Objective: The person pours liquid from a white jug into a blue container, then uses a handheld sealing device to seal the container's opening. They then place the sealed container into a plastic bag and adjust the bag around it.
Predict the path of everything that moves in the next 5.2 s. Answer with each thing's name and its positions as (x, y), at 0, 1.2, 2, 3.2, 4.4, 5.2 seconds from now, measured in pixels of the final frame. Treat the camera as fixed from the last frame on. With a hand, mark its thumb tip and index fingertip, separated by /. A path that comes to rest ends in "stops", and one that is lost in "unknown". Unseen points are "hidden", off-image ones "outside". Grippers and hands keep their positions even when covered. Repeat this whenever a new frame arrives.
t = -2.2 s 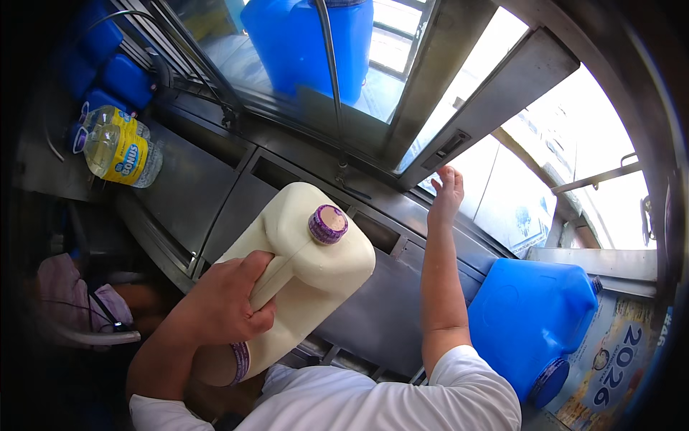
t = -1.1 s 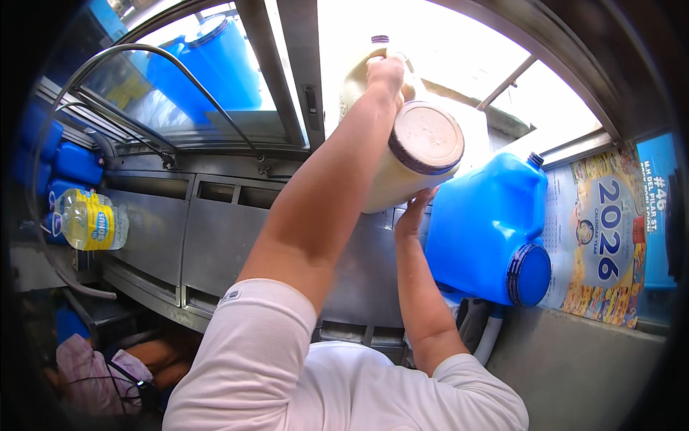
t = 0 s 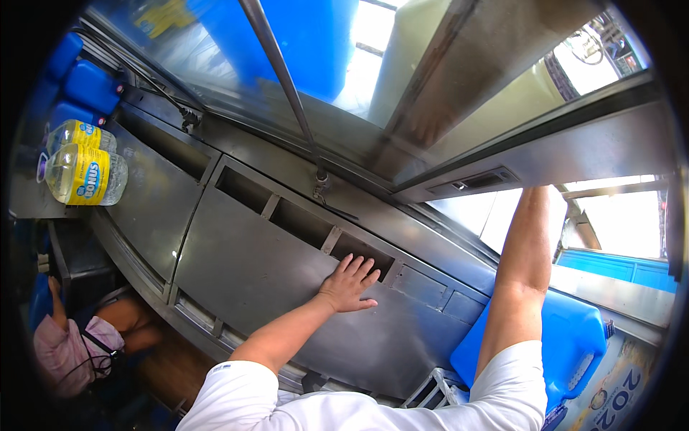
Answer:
white jug with purple-sealed caps: (479, 102) (353, 55) stops
open blue water container: hidden hidden hidden (59, 357) (119, 383) (219, 403)
metal-framed sliding window: (452, 92) (506, 89) (577, 222) (577, 222) (536, 215) (466, 177)
left hand: (375, 303)/(377, 270) (372, 308)/(377, 267) (160, 358)/(149, 345) (73, 257)/(47, 238) (75, 297)/(55, 288) (136, 261)/(105, 230)
right hand: (550, 124)/(539, 111) (573, 155)/(532, 98) (495, 334)/(528, 306) (337, 401)/(349, 383) (595, 270)/(613, 275) (573, 221)/(594, 217)

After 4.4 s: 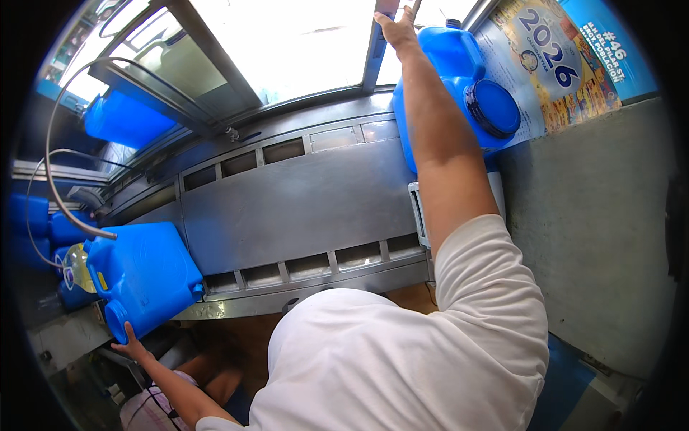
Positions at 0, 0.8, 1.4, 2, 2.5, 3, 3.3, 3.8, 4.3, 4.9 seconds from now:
open blue water container: (145, 275) (193, 243) (143, 245) (156, 239) (167, 192) (156, 193) (157, 199) (178, 207) (195, 207) (203, 203)
metal-framed sliding window: (291, 38) (261, 61) (239, 29) (287, 55) (279, 35) stops
faucet valve lever: (249, 137) (249, 137) (249, 137) (249, 137) (252, 138) (249, 136) (226, 137) hidden hidden hidden
left hand: (126, 321)/(113, 341) (153, 237)/(130, 245) (111, 300)/(105, 301) (142, 309)/(125, 316) (179, 282)/(141, 282) (197, 254)/(146, 259) (197, 254)/(148, 259) (203, 257)/(155, 246) (205, 261)/(161, 240) (211, 259)/(165, 238)
right hand: (378, 16)/(411, 6) (297, 20)/(333, 5) (283, 27)/(315, 15) (361, 21)/(400, 9) (252, 140)/(269, 132) (247, 126)/(266, 125) (219, 133)/(228, 127) (201, 219)/(211, 180) (208, 208)/(223, 179) (231, 236)/(247, 203)

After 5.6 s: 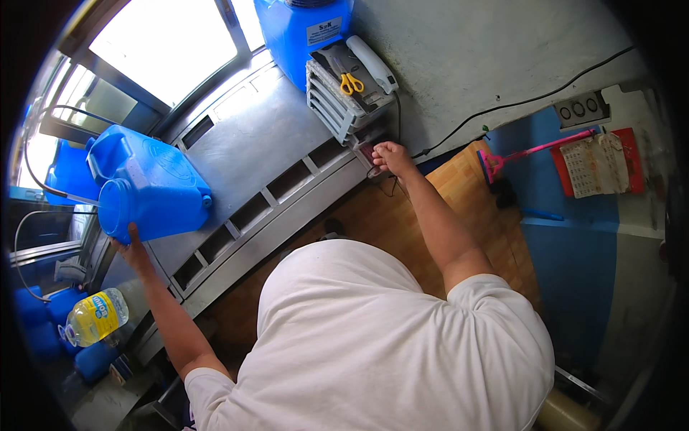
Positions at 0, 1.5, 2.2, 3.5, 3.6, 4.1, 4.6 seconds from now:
open blue water container: (149, 185) (112, 157) stops
metal-framed sliding window: (156, 48) (156, 48) (153, 31) (165, 40) (169, 35) (180, 41) (178, 40)
left hand: (130, 222)/(109, 229) (244, 199)/(230, 190) outside (114, 70)/(100, 97) (102, 74)/(86, 104) (69, 102)/(64, 124) (71, 139)/(81, 137)
right hand: (376, 149)/(373, 150) (381, 119)/(376, 119) (394, 155)/(400, 148) outside outside outside outside

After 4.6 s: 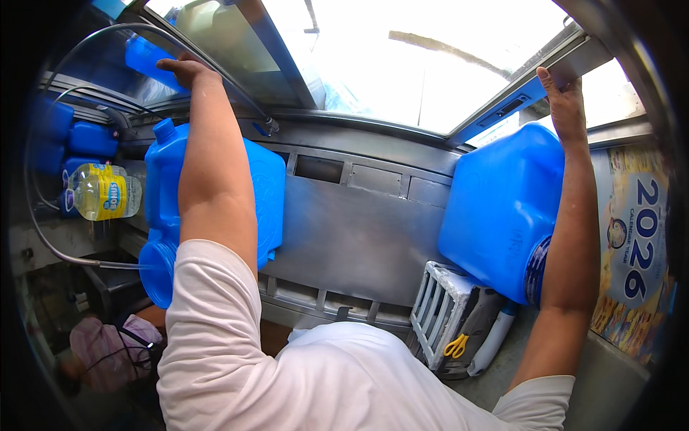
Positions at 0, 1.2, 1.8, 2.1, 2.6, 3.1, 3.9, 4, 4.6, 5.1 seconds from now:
metal-framed sliding window: (393, 54) (383, 56) (383, 54) (396, 51) (409, 56) (394, 107) stops
left hand: (157, 61)/(184, 53) (138, 54)/(163, 43) (143, 51)/(164, 41) (150, 63)/(180, 56) (168, 67)/(189, 78) (345, 297)/(345, 254) (203, 278)/(198, 254) (215, 290)/(213, 269) (236, 333)/(234, 314) (259, 352)/(255, 330)
right hand: (539, 67)/(551, 59) (529, 65)/(531, 59) (531, 60)/(560, 51) (580, 76)/(612, 70) (559, 96)/(562, 78) (574, 111)/(582, 95) (377, 327)/(384, 324) (362, 335)/(367, 331) (444, 340)/(453, 340) (449, 343)/(456, 337)

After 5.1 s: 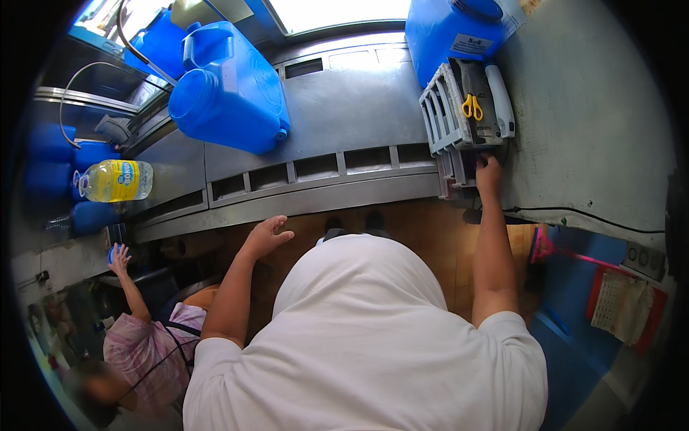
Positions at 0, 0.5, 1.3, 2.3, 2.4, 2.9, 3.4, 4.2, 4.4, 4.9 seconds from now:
left hand: (291, 236)/(283, 219) (274, 159)/(244, 141) (301, 57)/(272, 63) (299, 57)/(270, 55) (300, 59)/(272, 55) (300, 65)/(279, 59) (339, 98)/(331, 88) (301, 213)/(297, 196) (300, 214)/(296, 196) (322, 198)/(321, 183)
right hand: (479, 159)/(482, 154) (475, 162)/(482, 157) (600, 158)/(603, 158) (617, 183)/(614, 193) (616, 183)/(614, 191) (609, 171)/(607, 173) (505, 181)/(506, 182) (465, 169)/(470, 166) (455, 167)/(464, 164) (449, 159)/(449, 160)

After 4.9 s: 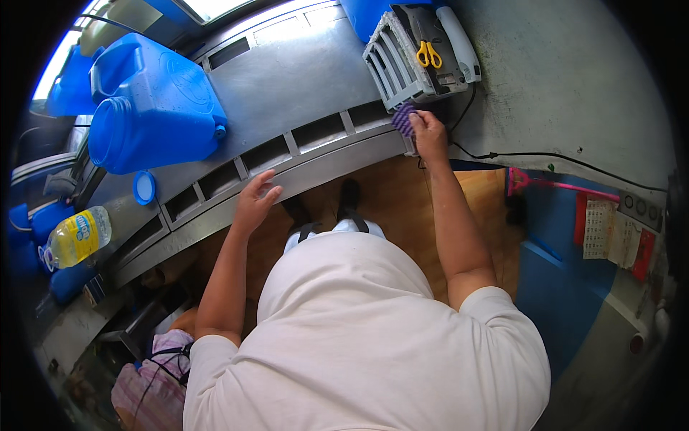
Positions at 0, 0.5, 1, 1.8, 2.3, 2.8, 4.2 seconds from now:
purple plastic shrink seal: (405, 119) (266, 142) (245, 149) (227, 136) stops
white handheld heat gun: (459, 43) (459, 43) (459, 43) (459, 43) (459, 43) (472, 49) (256, 127)
left hand: (280, 189)/(275, 173) (260, 145)/(264, 146) (235, 151)/(240, 152) (234, 148)/(232, 147) (231, 146)/(233, 146) (225, 144)/(231, 141) (215, 140)/(225, 134)
right hand: (410, 114)/(409, 115) (277, 132)/(274, 139) (249, 144)/(252, 142) (217, 149)/(223, 145) (449, 64)/(467, 47) (470, 68)/(486, 68) (269, 139)/(271, 126)

